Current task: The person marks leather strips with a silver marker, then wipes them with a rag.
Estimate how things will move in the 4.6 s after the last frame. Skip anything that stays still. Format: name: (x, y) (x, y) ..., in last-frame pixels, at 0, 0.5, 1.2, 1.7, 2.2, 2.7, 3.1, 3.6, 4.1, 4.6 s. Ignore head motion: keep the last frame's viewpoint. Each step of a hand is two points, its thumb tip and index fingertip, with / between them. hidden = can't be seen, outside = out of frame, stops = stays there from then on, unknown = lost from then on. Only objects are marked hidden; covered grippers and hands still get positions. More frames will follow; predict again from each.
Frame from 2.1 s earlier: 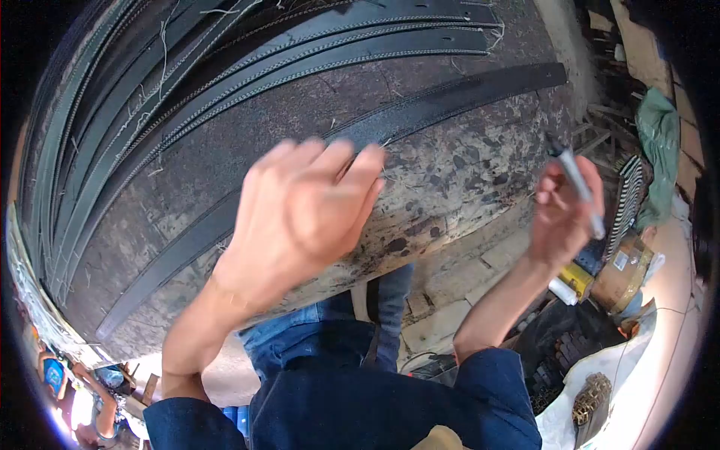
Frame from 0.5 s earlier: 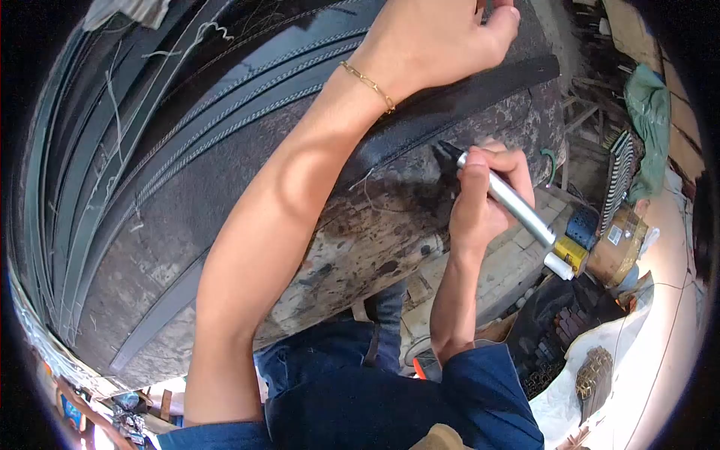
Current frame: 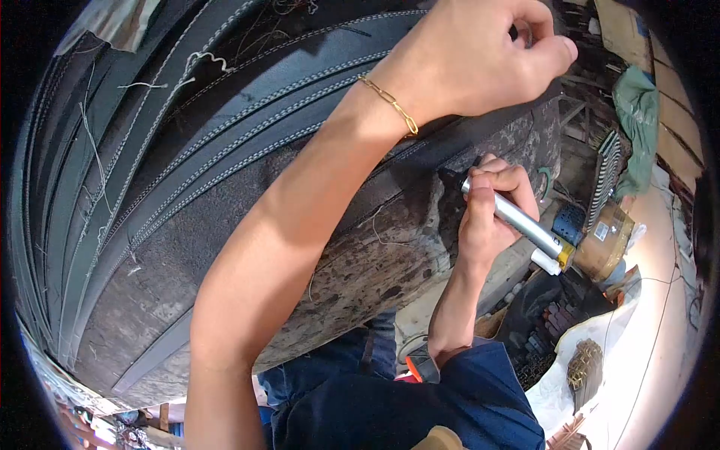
silver permanent marker: (512, 216) (512, 217) (520, 212) (510, 218) (557, 186) (546, 179) (538, 183) (542, 179) (549, 181) (551, 193)
left hand: (574, 49)/(537, 54) (564, 27)/(533, 37) (559, 36)/(536, 40) (559, 43)/(536, 48) (539, 66)/(529, 60) (506, 102)/(514, 84) (504, 105)/(512, 93) (506, 110)/(513, 102) (506, 106)/(520, 94) (512, 104)/(515, 103)
right hand: (475, 175)/(481, 189) (485, 173)/(487, 188) (493, 165)/(496, 189) (485, 165)/(489, 184) (558, 146)/(545, 161) (540, 140)/(536, 174) (533, 137)/(531, 174) (539, 138)/(534, 174) (547, 139)/(538, 174) (557, 148)/(540, 169)

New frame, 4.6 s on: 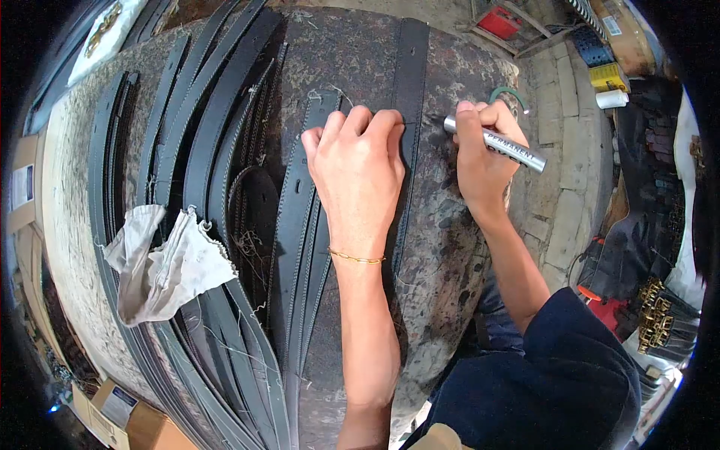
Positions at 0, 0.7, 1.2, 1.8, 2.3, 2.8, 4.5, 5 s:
silver permanent marker: (493, 142) (481, 130) (482, 130) (478, 136) (480, 136) (480, 138) (476, 101) (478, 103)
left hand: (392, 128)/(393, 122) (393, 144)/(391, 144) stops
right hand: (457, 102)/(466, 135) (449, 100)/(467, 133) (450, 100)/(464, 133) (442, 106)/(462, 138) (443, 107)/(461, 139) (442, 108)/(462, 140) (439, 92)/(443, 98) (438, 94)/(444, 101)

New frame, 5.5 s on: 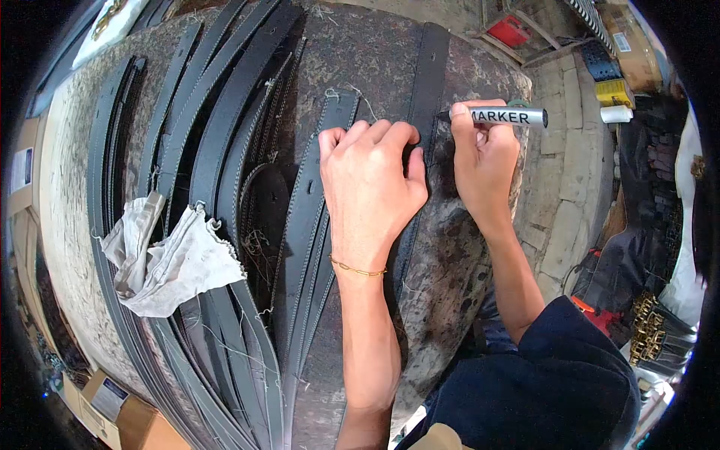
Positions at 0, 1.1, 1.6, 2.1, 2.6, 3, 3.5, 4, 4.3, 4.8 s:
silver permanent marker: (493, 116) (494, 118) (490, 47) (478, 60) (476, 59) (474, 56) (494, 53) (502, 25) (494, 24) (509, 66)
left hand: (412, 152)/(407, 146) (413, 152)/(407, 147) (415, 145)/(412, 129) (416, 145)/(411, 130) (415, 145)/(411, 130) (416, 144)/(411, 129) (416, 145)/(411, 130) (417, 145)/(412, 128) (416, 144)/(411, 129) (394, 135)/(398, 120)
right hand: (456, 107)/(460, 114) (458, 108)/(462, 116) (443, 33)/(452, 47) (434, 53)/(449, 69) (437, 49)/(450, 65) (435, 48)/(450, 65) (458, 34)/(461, 48) (481, 6)/(473, 31) (471, 10)/(472, 32) (459, 38)/(470, 47)

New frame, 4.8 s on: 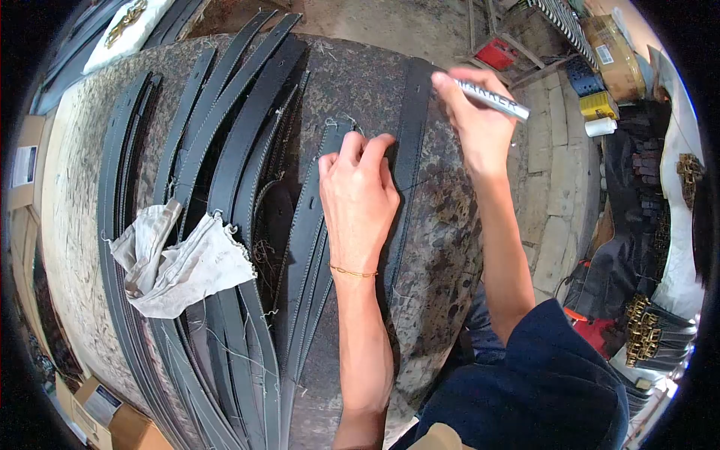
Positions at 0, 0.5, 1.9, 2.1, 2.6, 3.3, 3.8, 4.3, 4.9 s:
silver permanent marker: (480, 94) (472, 127) (469, 127) (478, 134) (460, 224) (461, 213) (464, 205) (455, 194) (456, 189)
black marker cap: hidden hidden (306, 153) (341, 155) (332, 153) (331, 149) (255, 288) hidden hidden
left hand: (384, 158)/(387, 145) (385, 161)/(389, 151) (331, 135)/(312, 133) (364, 138)/(347, 144) (347, 134)/(341, 149) (347, 136)/(339, 150) (248, 283)/(272, 263) (408, 319)/(416, 305) (410, 308)/(405, 317)
right hand: (438, 73)/(448, 80) (445, 104)/(461, 130) (442, 95)/(446, 119) (448, 108)/(452, 116) (424, 203)/(446, 219) (428, 190)/(446, 210) (424, 185)/(433, 189) (419, 197)/(424, 188) (421, 201)/(422, 190)

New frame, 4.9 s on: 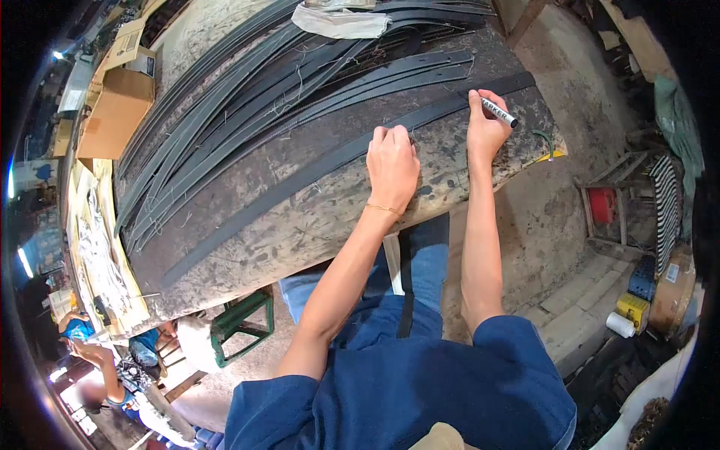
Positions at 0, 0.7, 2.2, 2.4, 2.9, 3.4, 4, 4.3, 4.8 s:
silver permanent marker: (495, 109) (494, 111) (382, 210) (316, 165) (256, 142) (255, 151) (258, 161) stops
black marker cap: hidden (408, 160) (350, 221) (313, 201) (240, 162) (239, 169) (238, 179) stops
left hand: (412, 142)/(405, 138) (403, 163)/(409, 156) (347, 227)/(340, 214) (296, 185)/(285, 178) (247, 166)/(238, 157) (248, 169)/(237, 163) (227, 205)/(207, 193) (198, 262)/(184, 254) (177, 274)/(165, 273)
right hand: (473, 90)/(478, 93) (470, 90)/(476, 92) (349, 224)/(354, 217) (340, 204)/(347, 194) (338, 197)/(348, 196) (337, 200)/(350, 201) (335, 199)/(344, 200) (375, 144)/(377, 133) (336, 145)/(332, 122)

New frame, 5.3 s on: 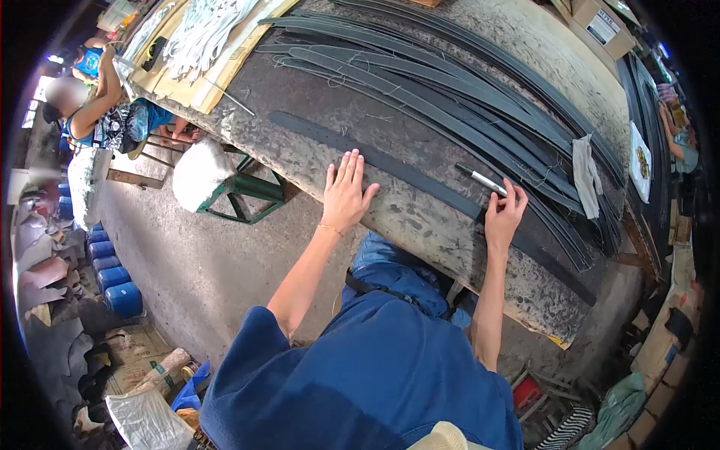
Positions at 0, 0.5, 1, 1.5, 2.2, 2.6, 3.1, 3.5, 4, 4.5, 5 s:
grey-white rag: (586, 175) (586, 175) (586, 175) (586, 175) (586, 175) (586, 175) (586, 175) (586, 175) (586, 175) (586, 175) (608, 159)
small curved green tool: hidden hidden hidden hidden hidden (571, 331) (568, 332) (571, 340) (561, 345) (550, 349) (518, 366)
left hand: (375, 184)/(358, 155) (355, 169)/(340, 146) (356, 171)/(351, 152) (356, 171)/(349, 151) (358, 171)/(349, 150) (349, 164)/(348, 150) (346, 150)/(350, 145) (354, 156)/(359, 152) (355, 159)/(360, 151) (498, 189)/(507, 179) (596, 160)/(590, 158)
right hand: (497, 195)/(505, 182) (512, 246)/(519, 237) (512, 244)/(519, 236) (513, 245)/(520, 238) (526, 258)/(532, 251) (574, 334)/(579, 330) (571, 333)/(571, 335) (573, 339)/(575, 338) (560, 358)/(561, 353) (548, 350)/(546, 344) (516, 370)/(514, 364)

